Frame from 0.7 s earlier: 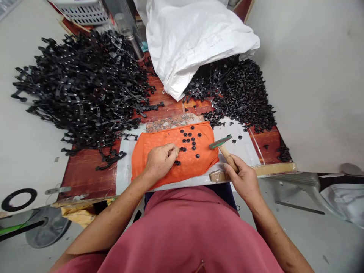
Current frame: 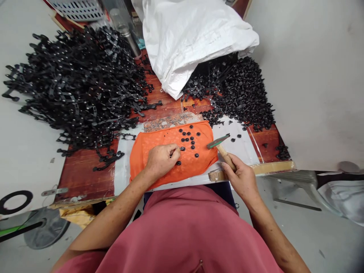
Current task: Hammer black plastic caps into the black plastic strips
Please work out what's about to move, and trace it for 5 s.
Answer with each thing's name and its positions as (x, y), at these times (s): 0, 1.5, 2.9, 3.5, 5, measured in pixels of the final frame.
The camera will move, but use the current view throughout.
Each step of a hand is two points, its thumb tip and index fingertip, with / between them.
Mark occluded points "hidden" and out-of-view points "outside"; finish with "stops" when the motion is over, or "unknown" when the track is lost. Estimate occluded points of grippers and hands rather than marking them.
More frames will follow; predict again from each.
green-headed hammer with wooden handle: (227, 159) (210, 151) (205, 148) (209, 158) (226, 167)
black plastic strip: (176, 155) (176, 155) (185, 161) (189, 155) (188, 166)
left hand: (176, 152)/(175, 159) (177, 151)/(173, 160) (186, 160)/(183, 158) (185, 153)/(187, 153) (192, 158)/(184, 169)
right hand: (223, 163)/(222, 155) (210, 156)/(205, 140) (199, 157)/(197, 152) (196, 169)/(200, 166) (226, 172)/(221, 167)

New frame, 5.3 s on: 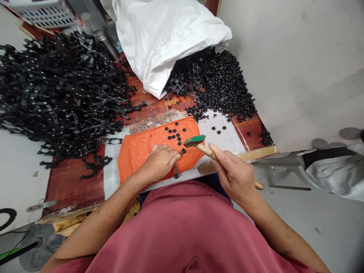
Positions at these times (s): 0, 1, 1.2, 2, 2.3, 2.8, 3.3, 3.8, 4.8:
green-headed hammer with wooden handle: (213, 155) (215, 155) (212, 153) (214, 154) (213, 153) (178, 138) (195, 140) (206, 153) (189, 139)
black plastic strip: hidden hidden hidden hidden (150, 128) (162, 156) (159, 149) (166, 143) (168, 145)
right hand: (213, 161)/(207, 145) (214, 155)/(210, 145) (214, 156)/(209, 145) (214, 156)/(210, 147) (214, 157)/(209, 148) (175, 146)/(171, 141) (191, 146)/(189, 140) (205, 157)/(202, 152) (192, 144)/(185, 132)

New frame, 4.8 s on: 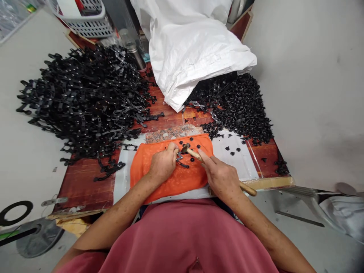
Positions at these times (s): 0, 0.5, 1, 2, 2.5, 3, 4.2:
green-headed hammer with wooden handle: (202, 159) (214, 157) (214, 161) (206, 159) (220, 160) (218, 161) (200, 148)
black plastic strip: (180, 159) (177, 158) (180, 160) (179, 164) (172, 160) (169, 138) (167, 138)
left hand: (176, 151)/(175, 152) (173, 148)/(174, 152) (175, 150)/(175, 152) (177, 165)/(182, 160) (168, 169)/(175, 168) (171, 140)/(173, 142) (172, 142)/(174, 141)
right hand: (206, 164)/(200, 150) (215, 162)/(212, 147) (216, 167)/(213, 151) (208, 163)/(203, 148) (221, 166)/(218, 152) (219, 167)/(216, 154) (201, 150)/(196, 137)

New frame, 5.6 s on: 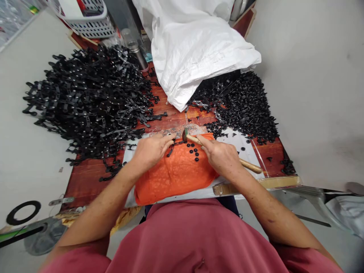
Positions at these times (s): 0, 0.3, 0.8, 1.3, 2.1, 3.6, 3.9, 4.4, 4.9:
green-headed hammer with wooden handle: (204, 144) (204, 144) (224, 156) (226, 160) (226, 159) (213, 151) (206, 152) (209, 156) (217, 155)
black plastic strip: (173, 144) (172, 145) (177, 136) (177, 139) (177, 139) (174, 136) (171, 138) (175, 143) (179, 146)
left hand: (170, 142)/(175, 136) (170, 150)/(175, 153) (180, 140)/(178, 142) (179, 141)/(178, 144) (179, 142)/(179, 144) (178, 140)/(180, 140) (171, 141)/(172, 143) (177, 145)/(176, 150) (180, 147)/(178, 153)
right hand: (204, 147)/(198, 136) (204, 146)/(196, 134) (227, 161)/(223, 148) (227, 164)/(224, 151) (227, 163)/(224, 151) (214, 155)/(209, 141) (206, 154)/(201, 141) (210, 160)/(204, 146) (219, 159)/(214, 145)

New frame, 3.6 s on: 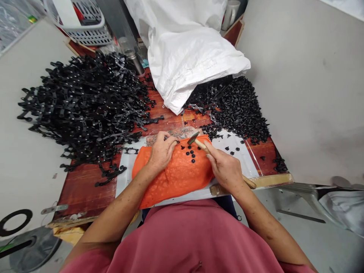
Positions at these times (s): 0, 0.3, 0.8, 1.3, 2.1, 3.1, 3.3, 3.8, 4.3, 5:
black plastic strip: (171, 139) (167, 141) (172, 145) (175, 147) (176, 148) (177, 150) (177, 150) (177, 150) (176, 151) (170, 158)
left hand: (174, 142)/(177, 142) (168, 143)/(168, 146) (173, 147)/(173, 152) (177, 149)/(175, 155) (178, 150)/(176, 156) (178, 150)/(176, 157) (179, 150)/(177, 156) (178, 151)/(176, 157) (178, 151)/(176, 157) (172, 161)/(177, 161)
right hand: (209, 156)/(204, 143) (202, 155)/(197, 142) (206, 160)/(199, 147) (215, 159)/(210, 146) (204, 157)/(198, 143) (211, 161)/(205, 147) (210, 158)/(204, 145) (207, 156)/(201, 142) (206, 159)/(199, 145) (203, 157)/(196, 144)

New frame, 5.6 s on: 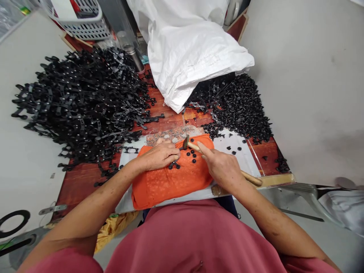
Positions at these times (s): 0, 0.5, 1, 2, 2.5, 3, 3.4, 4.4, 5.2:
green-headed hammer with wooden handle: (204, 152) (212, 150) (226, 168) (233, 166) (233, 164) (232, 165) (231, 165) (215, 161) (208, 159)
black plastic strip: hidden hidden hidden (205, 125) (185, 156) (176, 155) (182, 158) stops
right hand: (208, 156)/(199, 142) (215, 156)/(208, 141) (229, 172)/(225, 159) (233, 170)/(227, 158) (233, 169)/(227, 159) (232, 170)/(226, 160) (231, 170)/(226, 160) (219, 166)/(212, 152) (212, 164)/(205, 149)

